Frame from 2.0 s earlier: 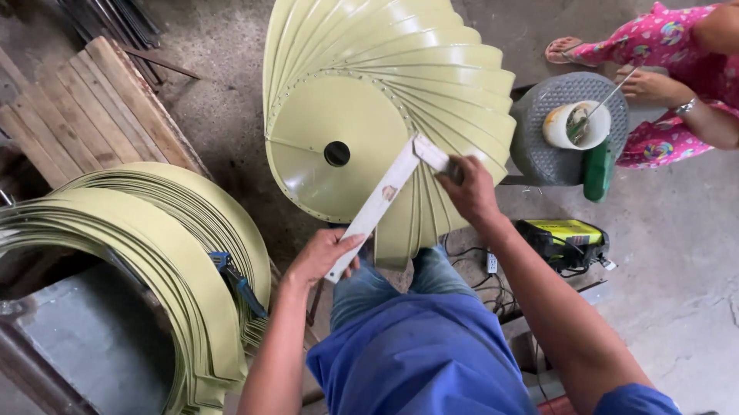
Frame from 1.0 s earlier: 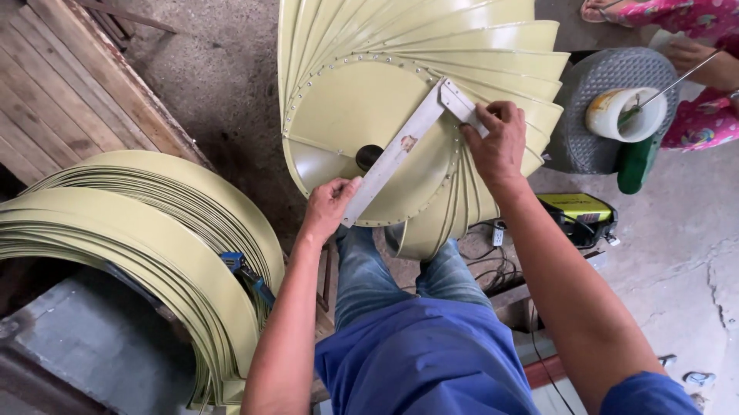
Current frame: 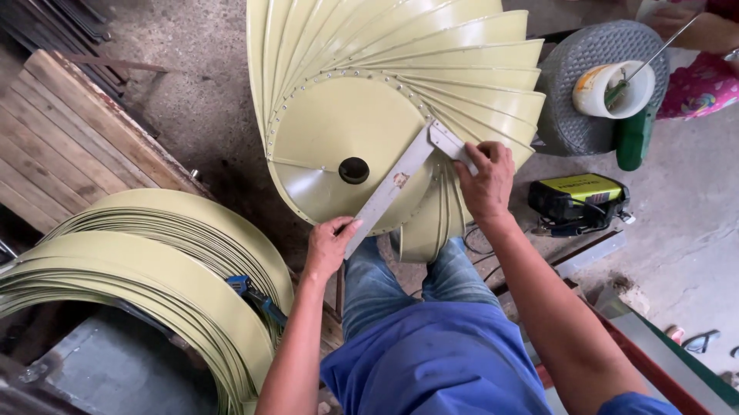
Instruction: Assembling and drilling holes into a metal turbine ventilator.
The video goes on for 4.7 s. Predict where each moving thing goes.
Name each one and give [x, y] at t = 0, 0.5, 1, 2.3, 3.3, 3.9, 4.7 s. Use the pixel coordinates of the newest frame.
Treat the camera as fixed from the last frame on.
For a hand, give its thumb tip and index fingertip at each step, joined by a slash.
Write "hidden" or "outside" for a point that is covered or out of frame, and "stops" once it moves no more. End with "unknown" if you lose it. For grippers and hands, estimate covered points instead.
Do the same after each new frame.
silver metal try square: [402, 176] [390, 156] [391, 155] [390, 146] [383, 143] [367, 138] [371, 143]
left hand: [358, 221]/[355, 218] [350, 206]/[347, 205] [349, 203]/[347, 203] [361, 203]/[360, 203] [360, 201]/[361, 204] [358, 201]/[360, 202] [358, 209]/[361, 211]
right hand: [457, 164]/[466, 143] [444, 144]/[452, 121] [444, 143]/[450, 120] [443, 119]/[448, 97] [431, 111]/[432, 87] [408, 94]/[404, 70] [414, 101]/[410, 80]

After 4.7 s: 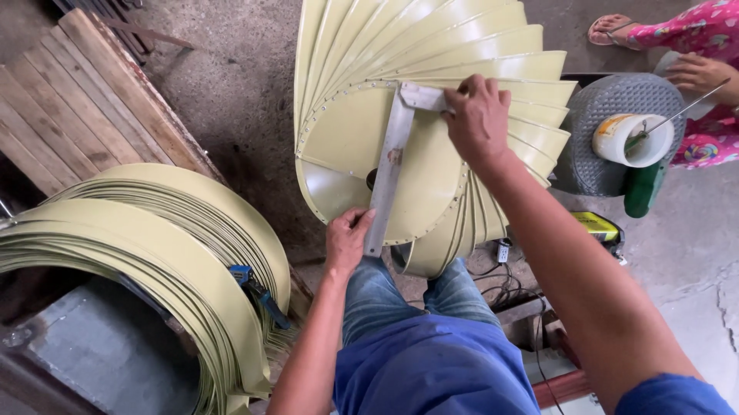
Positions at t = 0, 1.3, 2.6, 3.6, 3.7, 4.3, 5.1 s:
silver metal try square: [395, 151] [297, 291] [323, 315] [326, 316] [329, 307] [390, 204] [388, 186]
left hand: [372, 213]/[373, 216] [291, 350]/[298, 358] [319, 373]/[320, 372] [320, 371]/[330, 380] [322, 365]/[331, 374] [369, 260]/[369, 263] [364, 240]/[363, 246]
right hand: [444, 118]/[444, 96] [478, 158]/[496, 107] [490, 174]/[485, 116] [484, 178]/[475, 122] [485, 179]/[474, 123] [427, 182]/[440, 149] [430, 157]/[442, 131]

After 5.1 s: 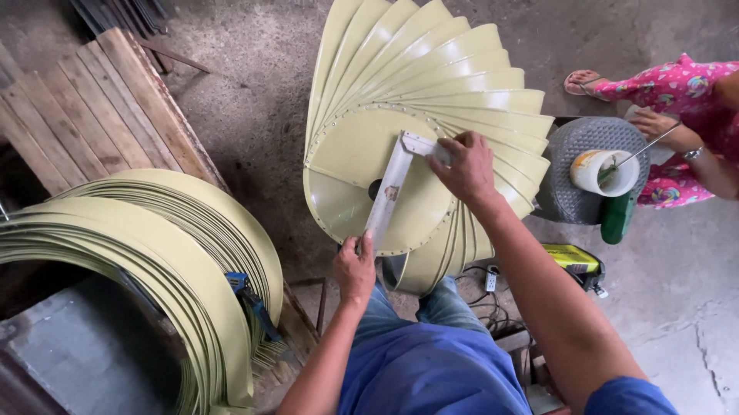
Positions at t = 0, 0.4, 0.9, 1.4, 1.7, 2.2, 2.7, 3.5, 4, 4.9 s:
silver metal try square: [393, 184] [374, 224] [365, 244] [360, 252] [356, 252] [343, 242] [326, 269] [250, 238] [106, 339] [59, 358]
left hand: [368, 232]/[365, 242] [354, 253]/[346, 262] [339, 253]/[332, 264] [336, 250]/[330, 262] [335, 255]/[329, 267] [344, 289]/[334, 296] [359, 358]/[343, 367] [269, 396]/[270, 388] outside outside
right hand: [431, 160]/[442, 139] [439, 152]/[443, 115] [441, 140]/[441, 103] [437, 125]/[440, 87] [439, 134]/[447, 100] [477, 269]/[477, 254] [501, 287]/[501, 272] [488, 330]/[488, 319] unknown

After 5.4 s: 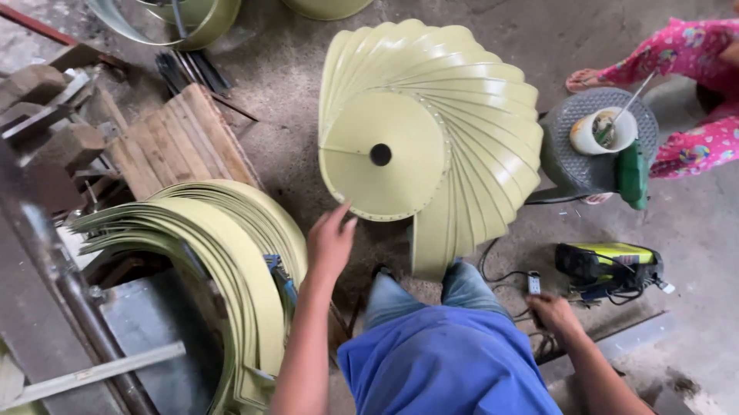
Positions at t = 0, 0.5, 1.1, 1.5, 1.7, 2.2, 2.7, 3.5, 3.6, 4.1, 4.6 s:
green electric drill: [633, 175] [633, 175] [633, 175] [633, 175] [633, 175] [633, 175] [633, 175] [582, 177] [591, 182] [594, 269] [492, 222]
left hand: [349, 222]/[345, 200] [388, 137]/[399, 112] [407, 143]/[399, 110] [395, 147]/[399, 108] [390, 148]/[399, 108] [386, 148]/[397, 110] [400, 146]/[389, 107] [372, 134]/[345, 97] [372, 138]/[343, 100] [493, 231]/[468, 216] [472, 197]/[471, 228]
right hand: [529, 300]/[526, 299] [514, 336]/[513, 334] [430, 213]/[441, 194] [401, 134]/[410, 107] [403, 141]/[408, 106] [405, 138]/[406, 107] [438, 165]/[447, 155] [561, 199]/[600, 187] [568, 199]/[607, 191] [580, 277]/[598, 280] [492, 274]/[524, 229]

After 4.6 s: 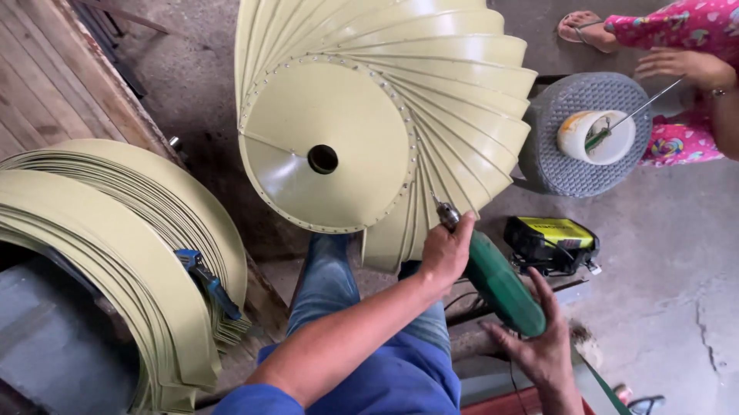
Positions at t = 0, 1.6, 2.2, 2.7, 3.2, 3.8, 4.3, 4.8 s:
green electric drill: [501, 282] [671, 393] [418, 149] [359, 98] [355, 88] [351, 85] [346, 87] [320, 87]
pale yellow-green turbine ventilator: [376, 124] [377, 118] [360, 126] stops
left hand: [475, 215]/[467, 248] [349, 149]/[318, 142] [375, 131]/[316, 72] [378, 124]/[310, 71] [381, 121]/[317, 68] [380, 119]/[330, 66] [381, 120]/[322, 70] [381, 123]/[331, 70]
right hand: [487, 328]/[532, 270] [642, 406]/[647, 391] [421, 184]/[458, 128] [368, 132]/[392, 75] [369, 126]/[390, 71] [367, 124]/[386, 68] [363, 126]/[381, 71] [349, 132]/[358, 71]

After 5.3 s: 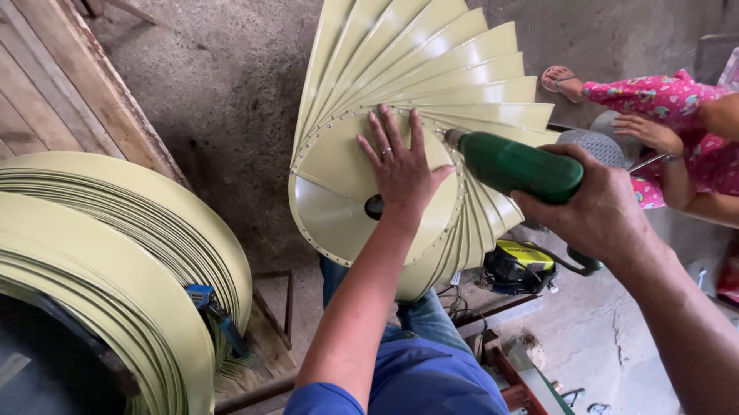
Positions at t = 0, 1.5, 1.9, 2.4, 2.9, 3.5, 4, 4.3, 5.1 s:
green electric drill: [517, 167] [484, 173] [497, 162] [497, 165] [488, 164] [487, 167] [528, 187] [524, 181] [521, 175]
left hand: [453, 168]/[412, 108] [355, 124]/[311, 130] [357, 125]/[313, 131] [356, 125]/[311, 131] [356, 122]/[310, 129] [449, 182]/[410, 119] [445, 180]/[407, 116] stops
right hand: [519, 200]/[547, 153] [492, 209]/[506, 152] [502, 194]/[520, 142] [504, 195]/[519, 148] [494, 195]/[509, 144] [489, 199]/[508, 148] [529, 215]/[556, 175] [526, 212]/[552, 171] [521, 209]/[550, 162]

